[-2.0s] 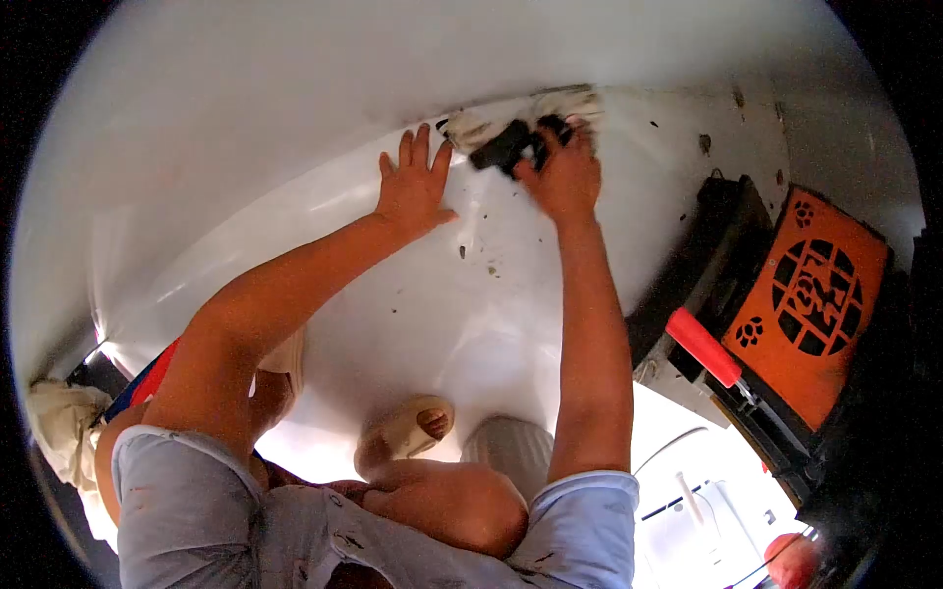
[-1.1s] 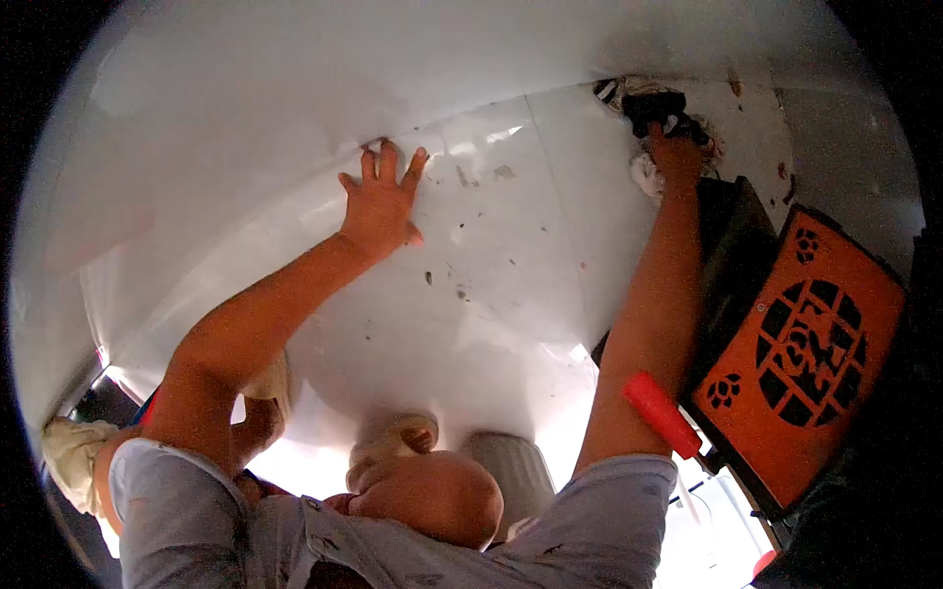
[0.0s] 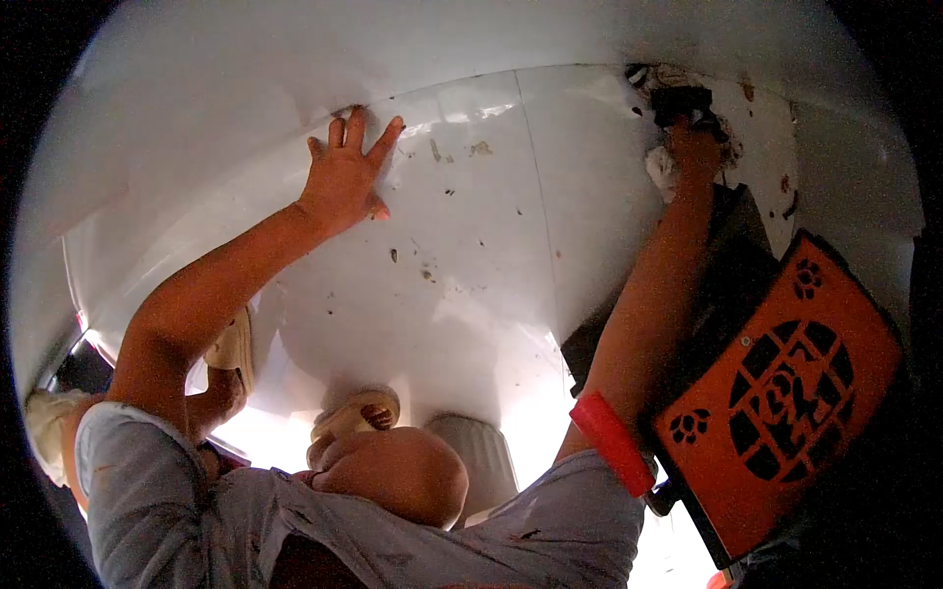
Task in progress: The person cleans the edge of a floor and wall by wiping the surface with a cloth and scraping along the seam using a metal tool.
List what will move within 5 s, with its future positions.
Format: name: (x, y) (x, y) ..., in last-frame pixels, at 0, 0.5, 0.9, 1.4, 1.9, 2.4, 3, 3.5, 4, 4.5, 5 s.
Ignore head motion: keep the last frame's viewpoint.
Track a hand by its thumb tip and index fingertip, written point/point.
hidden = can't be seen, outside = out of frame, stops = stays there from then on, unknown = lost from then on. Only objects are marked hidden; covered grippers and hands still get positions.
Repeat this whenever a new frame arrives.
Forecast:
beige cloth with black striped trim: (681, 115) (615, 122) (655, 118) (581, 145) (581, 145) (581, 145) (536, 160) (502, 177) (410, 253) (391, 276) (337, 340)
hooked metal tool with dark handle: hidden (717, 169) (717, 169) (717, 169) (717, 169) (690, 168) (654, 112) (632, 130) (552, 170) (546, 219) (397, 247)
left hand: (377, 213)/(399, 117) (379, 208)/(403, 115) (377, 211)/(402, 117) (375, 213)/(402, 114) (377, 212)/(404, 112) (378, 209)/(406, 111) (377, 209)/(403, 112) (377, 212)/(404, 112) (433, 194)/(438, 142) (434, 220)/(461, 174) (493, 183)/(494, 180)
right hand: (667, 117)/(694, 135) (606, 136)/(654, 126) (635, 140)/(662, 132) (678, 148)/(694, 131) (659, 142)/(677, 137) (657, 149)/(662, 156) (623, 149)/(625, 151) (585, 166)/(587, 180) (498, 186)/(500, 200) (519, 192)/(507, 202) (455, 265)/(536, 202)

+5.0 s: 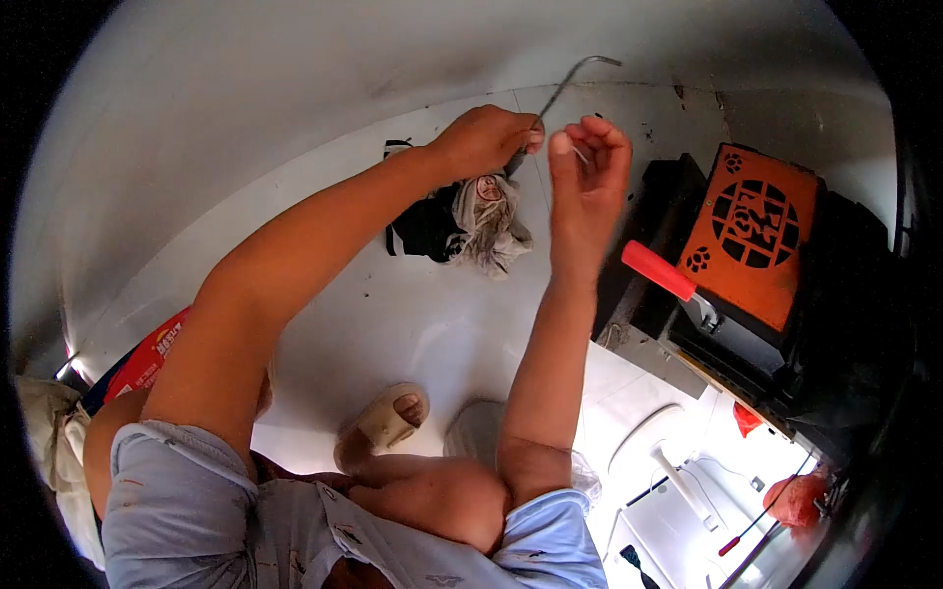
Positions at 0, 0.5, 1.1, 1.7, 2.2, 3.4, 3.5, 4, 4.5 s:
beige cloth with black striped trim: (460, 215) (460, 215) (463, 198) (465, 194) (466, 184) stops
hooked metal tool with dark handle: (548, 107) (596, 137) (618, 181) (622, 174) (619, 166) (664, 120) (662, 120) (639, 132) (667, 124)
small brown scrap of debris: (679, 91) (679, 91) (679, 91) (679, 91) (679, 91) (679, 91) (677, 92) (614, 93) (614, 93)
left hand: (532, 142)/(530, 143) (604, 147)/(594, 142) (460, 263)/(506, 223) (464, 246)/(507, 211) (471, 217)/(508, 190) (469, 226)/(506, 193) stops
right hand: (558, 135)/(579, 122) (525, 182)/(527, 174) (605, 197)/(600, 193) (606, 190)/(601, 185) (607, 180)/(599, 178) (638, 147)/(648, 133) (634, 141)/(648, 136) (613, 157)/(632, 152) (659, 132)/(647, 126)

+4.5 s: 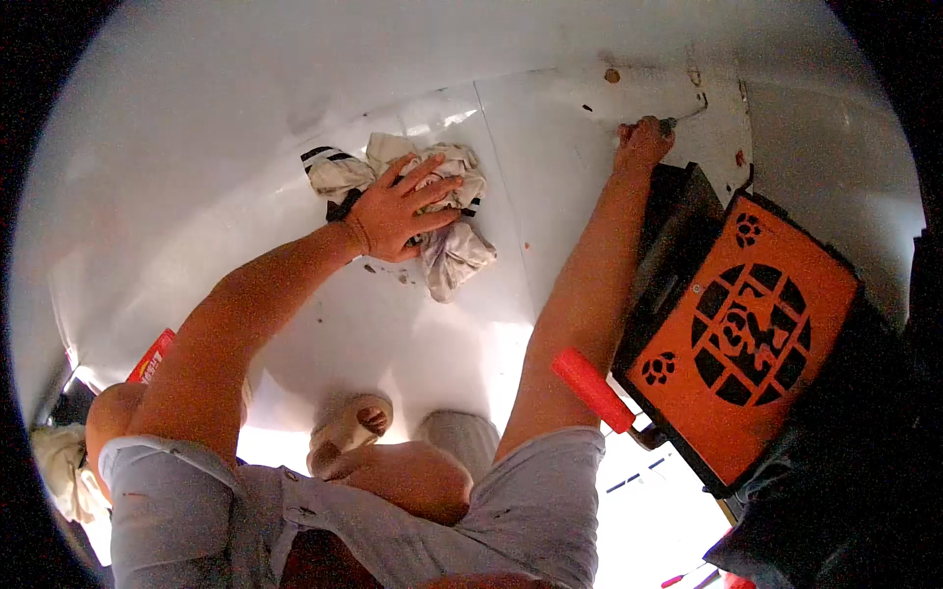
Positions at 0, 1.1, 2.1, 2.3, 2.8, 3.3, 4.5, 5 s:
beige cloth with black striped trim: (407, 206) (399, 203) (354, 204) (354, 204) (354, 204) (354, 204) (428, 199) (396, 237)
hooked metal tool with dark handle: (675, 121) (503, 218) (422, 362) (422, 362) (422, 362) (422, 362) (503, 266) (518, 299)
small brown scrap of debris: (611, 77) (546, 105) (501, 182) (504, 166) (494, 271) (474, 445) hidden hidden
left hand: (413, 252)/(456, 214) (413, 245)/(449, 211) (364, 231)/(395, 189) (363, 230)/(396, 190) (369, 227)/(406, 180) (369, 216)/(408, 174) (424, 166)/(422, 153) (497, 127)/(513, 128)
right hand: (667, 125)/(652, 116) (503, 235)/(533, 217) (490, 204)/(508, 175) (496, 189)/(511, 165) (470, 236)/(476, 235) (510, 415)/(513, 389) (471, 275)/(491, 279) (504, 305)/(503, 301)

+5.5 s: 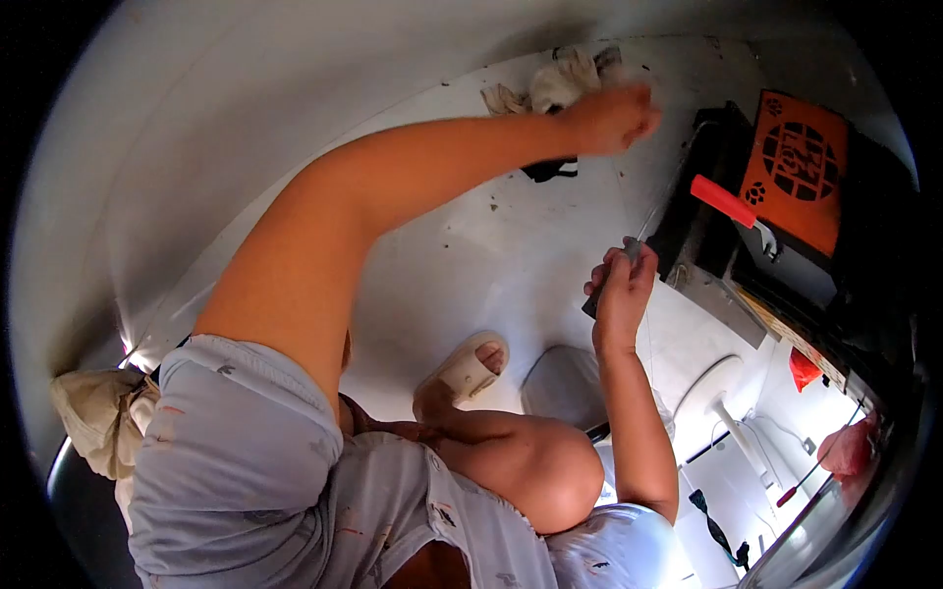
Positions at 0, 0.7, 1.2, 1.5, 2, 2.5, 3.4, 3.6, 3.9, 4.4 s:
beige cloth with black striped trim: (553, 106) (546, 133) (562, 147) (606, 99) (625, 83) (643, 66) (692, 63) (694, 56) stops
hooked metal tool with dark handle: (642, 233) (632, 215) (607, 195) (638, 135) (632, 118) hidden hidden hidden hidden hidden
left hand: (627, 133)/(635, 133) (569, 199)/(597, 180) (553, 199)/(593, 177) (572, 145)/(606, 124) (577, 131)/(596, 105) (618, 104)/(632, 80) (587, 117)/(608, 94) stops
right hand: (616, 252)/(623, 241) (608, 267)/(627, 238) (594, 241)/(609, 211) (616, 165)/(637, 146) (621, 145)/(633, 122) (640, 97)/(654, 89) (691, 78)/(691, 84) (702, 71)/(704, 78) (697, 62)/(704, 70) (700, 63)/(713, 74)

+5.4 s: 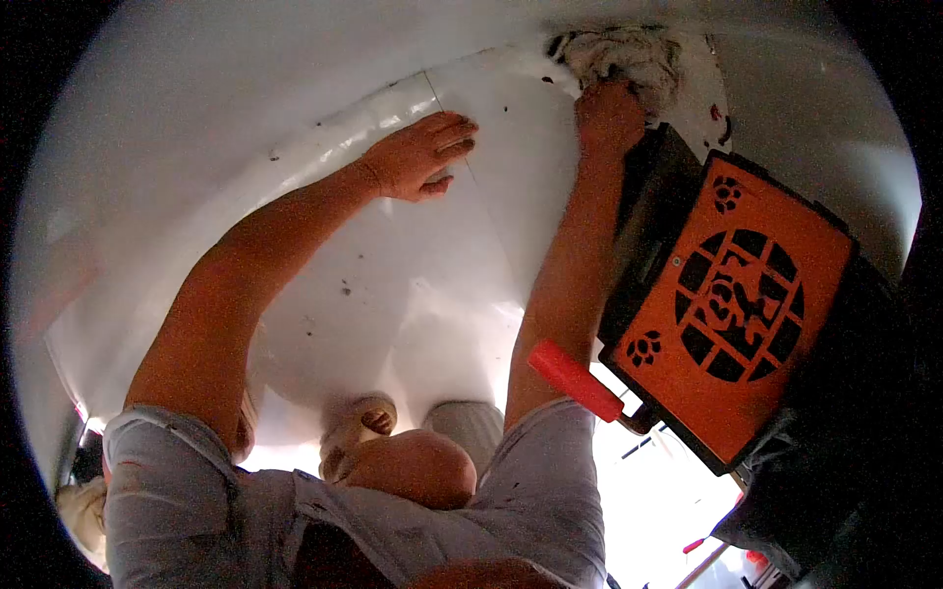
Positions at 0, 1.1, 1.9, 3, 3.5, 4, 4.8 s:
beige cloth with black striped trim: (619, 68) (630, 57) (624, 59) (591, 100) (531, 187) (520, 204) (477, 219)
hooked metal tool with dark handle: hidden hidden hidden hidden (519, 288) (499, 317) (525, 321)
left hand: (450, 175)/(468, 142) (448, 174)/(474, 143) (449, 172)/(469, 142) (449, 168)/(472, 140) (478, 230)/(512, 184) (443, 263)/(460, 247) (463, 262)/(502, 223)
right hand: (598, 86)/(615, 94) (620, 78)/(641, 79) (605, 94)/(623, 99) (533, 204)/(571, 184) (480, 347)/(523, 317) (449, 383)/(492, 347) (510, 398)/(536, 375)

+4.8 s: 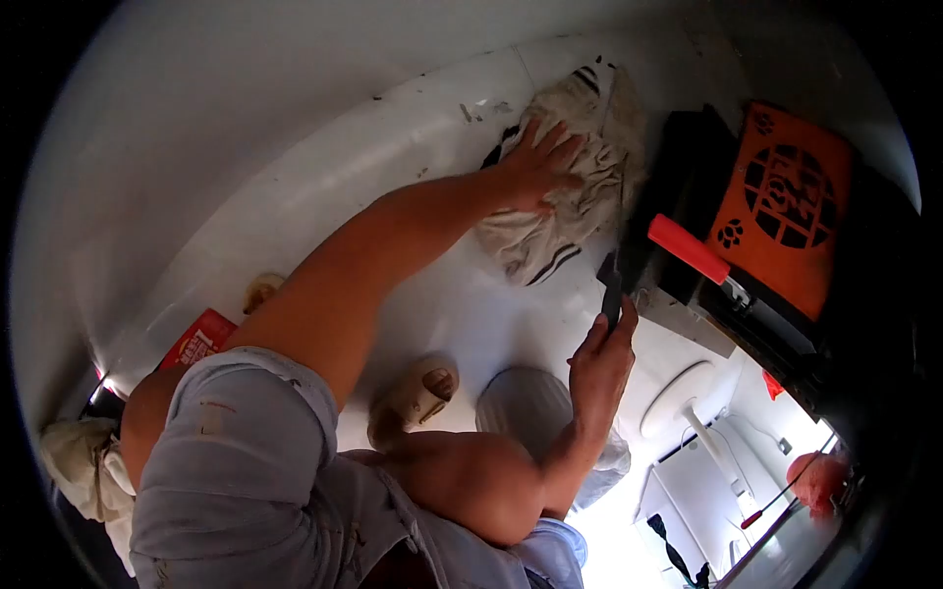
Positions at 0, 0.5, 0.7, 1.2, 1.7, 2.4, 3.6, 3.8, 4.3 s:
beige cloth with black striped trim: (560, 174) (473, 146) (411, 164) (455, 150) (498, 139) (583, 107) (457, 178) (447, 203) (438, 215)
hooked metal tool with dark handle: (619, 243) (613, 214) (618, 172) (545, 161) (588, 194) (593, 202) (580, 166) (583, 156) (585, 149)
left hand: (545, 213)/(582, 179) (441, 161)/(459, 115) (370, 186)/(386, 142) unknown
right hand: (606, 319)/(628, 298) (601, 270)/(618, 251) (602, 222)/(624, 206) (534, 217)/(557, 194) (555, 239)/(580, 233) (560, 236)/(584, 233) (549, 214)/(573, 206) (559, 191)/(584, 178) (514, 101)/(520, 68)

